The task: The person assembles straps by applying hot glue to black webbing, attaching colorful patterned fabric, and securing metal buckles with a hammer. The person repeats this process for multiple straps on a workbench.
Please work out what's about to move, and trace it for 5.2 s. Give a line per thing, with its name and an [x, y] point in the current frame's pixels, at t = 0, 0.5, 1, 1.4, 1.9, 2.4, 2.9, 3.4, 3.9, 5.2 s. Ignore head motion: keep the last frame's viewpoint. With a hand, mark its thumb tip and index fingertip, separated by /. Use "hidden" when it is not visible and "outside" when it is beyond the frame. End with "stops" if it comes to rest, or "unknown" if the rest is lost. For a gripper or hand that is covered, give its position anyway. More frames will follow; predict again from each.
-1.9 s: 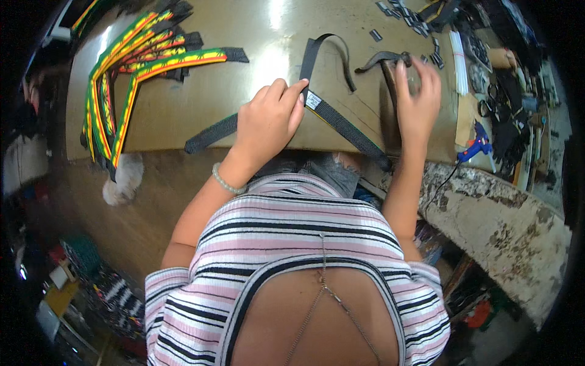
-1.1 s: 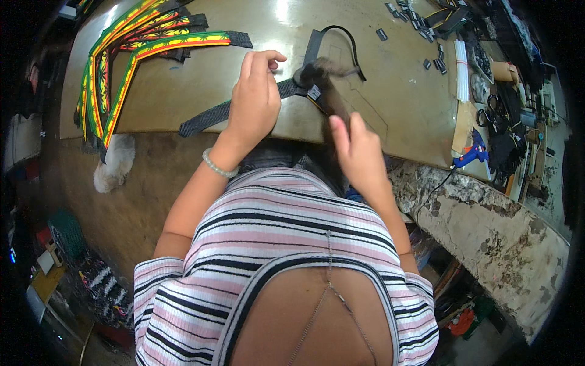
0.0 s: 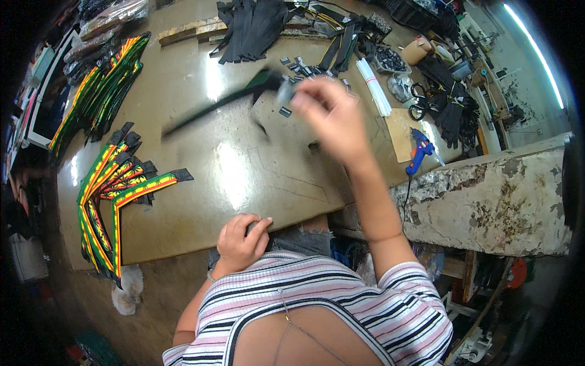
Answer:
black V-shaped strap assembly with white label: [259, 86] [344, 40] [344, 40] [344, 40] hidden hidden hidden hidden hidden hidden
black webbing strip: hidden hidden hidden [238, 147] [239, 166] [221, 175] stops
blue hot glue gun: [420, 149] [420, 149] [420, 149] [420, 149] [420, 149] [420, 149] [425, 144] [305, 135] [284, 145] hidden
green, yellow and red V-shaped strap: [119, 199] [119, 199] [119, 199] [119, 199] [119, 199] [119, 199] [119, 199] [119, 199] [119, 199] [105, 202]
left hand: [260, 230]/[266, 221] [265, 231]/[268, 220] [266, 229]/[269, 220] [237, 189]/[243, 189] [247, 221]/[242, 216] [250, 221]/[249, 214] [257, 240]/[251, 222] [257, 235]/[254, 220] [258, 235]/[255, 221] [99, 213]/[98, 208]
right hand: [295, 104]/[299, 91] [302, 22]/[308, 29] [276, 29]/[282, 38] [243, 168]/[249, 173] [237, 110]/[236, 106] [230, 80]/[241, 72] [422, 154]/[428, 163] [306, 150]/[304, 125] [282, 159]/[283, 133] [365, 147]/[364, 126]

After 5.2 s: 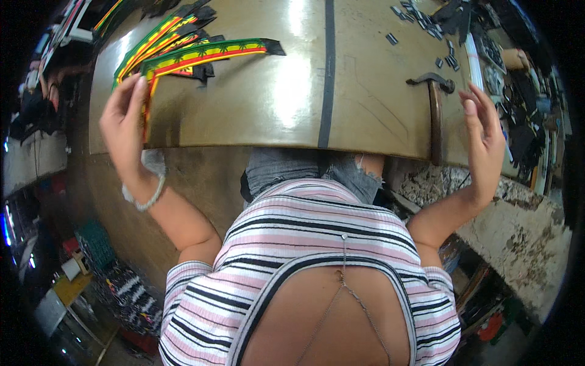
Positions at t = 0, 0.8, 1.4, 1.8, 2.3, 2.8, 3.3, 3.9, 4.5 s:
blue hot glue gun: hidden [492, 129] [492, 129] [492, 129] [476, 78] [380, 54] [379, 68] [381, 91] [495, 138]
green, yellow and red V-shaped strap: [151, 70] [329, 68] stops
left hand: [139, 81]/[139, 78] [320, 66]/[314, 60] [320, 70]/[315, 63] [315, 78]/[317, 66] [314, 85]/[321, 74] [314, 85]/[322, 75] [315, 84]/[322, 74] [314, 84]/[320, 75] [310, 82]/[309, 64]
right hand: [468, 109]/[470, 91] [339, 73]/[342, 66] [338, 83]/[335, 65] [425, 89]/[431, 84] [471, 83]/[476, 76] [373, 60]/[392, 51] [371, 77]/[393, 61] [390, 91]/[403, 82] [452, 72]/[447, 71]

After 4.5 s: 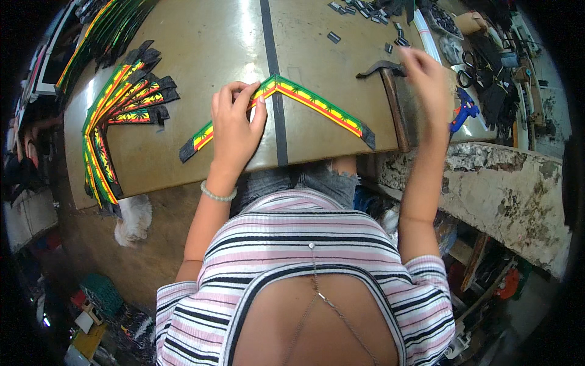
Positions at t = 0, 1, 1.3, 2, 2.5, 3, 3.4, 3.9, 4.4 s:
black webbing strip: [273, 69] [273, 69] [273, 69] [273, 69] [273, 69] [278, 95] [278, 98] [279, 86] [278, 79]
green, yellow and red V-shaped strap: [276, 83] [278, 110] stops
left hand: [259, 101]/[255, 84] [266, 129]/[262, 111] [265, 129]/[262, 112] [265, 128]/[262, 111] [258, 172]/[274, 155] [274, 135]/[275, 117] [276, 121]/[270, 116] [280, 113]/[265, 102] [282, 118]/[276, 101]
right hand: [403, 54]/[399, 54] [293, 117]/[295, 108] [292, 116]/[293, 109] [288, 111]/[292, 107] [289, 107]/[292, 99] [286, 110]/[290, 101] [287, 110]/[290, 100] [284, 112]/[282, 93] [277, 85]/[290, 81]

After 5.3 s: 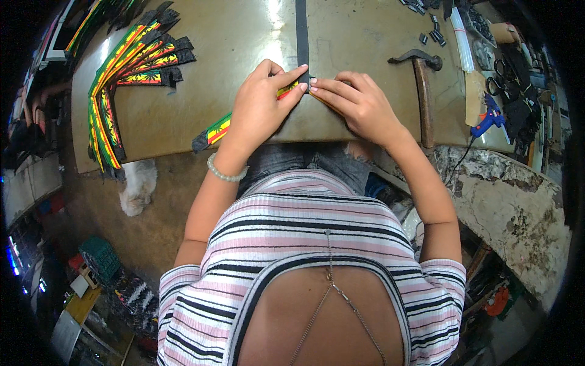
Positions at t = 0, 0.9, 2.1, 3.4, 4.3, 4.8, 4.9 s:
claw hammer with wooden handle: [422, 90] [440, 65] [416, 74] stops
black webbing strip: [303, 48] [299, 36] [336, 14] [306, 107] [302, 108] [303, 91] [303, 91]
green, yellow and red V-shaped strap: [303, 84] [304, 84] [296, 50] [304, 80] stops
left hand: [304, 88]/[304, 69] [279, 84]/[284, 59] [291, 66]/[299, 70] [293, 82]/[300, 73] [292, 82]/[303, 71] [296, 80]/[307, 68] [295, 79]/[307, 67]
right hand: [334, 102]/[315, 88] [436, 80]/[429, 87] [341, 74]/[310, 67] [313, 101]/[307, 90] [312, 102]/[304, 87] [399, 113]/[401, 111] [469, 104]/[472, 120]

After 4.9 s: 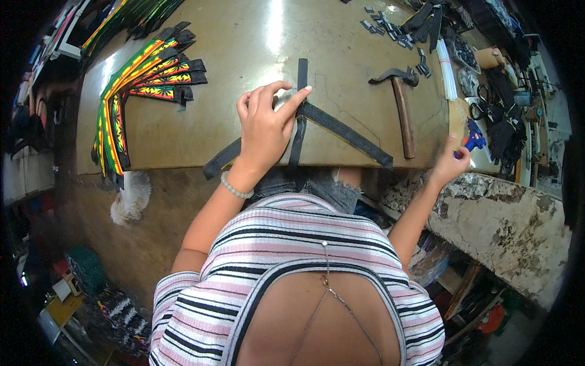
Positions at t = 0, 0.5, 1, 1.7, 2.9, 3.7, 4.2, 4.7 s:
blue hot glue gun: [473, 138] [476, 130] [473, 131] [398, 102] [403, 107] [475, 147] stops
left hand: [294, 108]/[305, 98] [283, 123]/[288, 110] [291, 130]/[287, 112] [292, 131]/[291, 113] [282, 126]/[285, 110] unknown
right hand: [451, 130]/[455, 145] [470, 130]/[473, 136] [473, 137]/[472, 150] [403, 113]/[409, 90] [400, 120]/[410, 107] [456, 84]/[460, 84] [460, 92]/[461, 93] [455, 79]/[456, 79]

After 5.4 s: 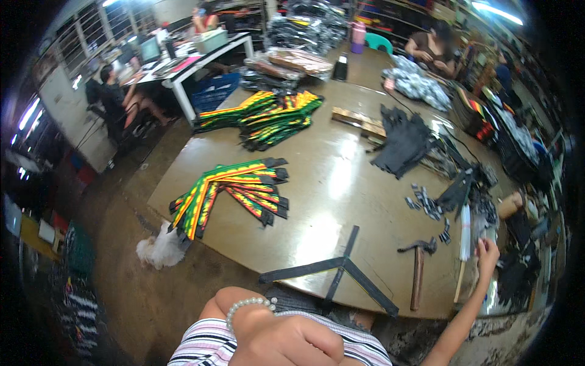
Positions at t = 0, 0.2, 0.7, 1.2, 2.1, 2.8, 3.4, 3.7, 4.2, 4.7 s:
black webbing strip: [342, 269] [342, 269] [342, 269] [342, 269] [342, 269] [342, 269] [342, 269] [342, 269] [342, 269] [342, 284]
clear round container of labels: [483, 231] [473, 241] [447, 272] stops
small white label: hidden hidden hidden hidden [383, 272] [358, 278] [342, 263] stops
right hand: [480, 240]/[480, 241] [474, 255]/[474, 255] [441, 291]/[446, 285] [454, 277]/[457, 274] [391, 277]/[386, 271] [363, 282]/[361, 275] [345, 263]/[349, 263] [344, 263]/[349, 264] [347, 298]/[356, 289] [347, 286]/[347, 272]

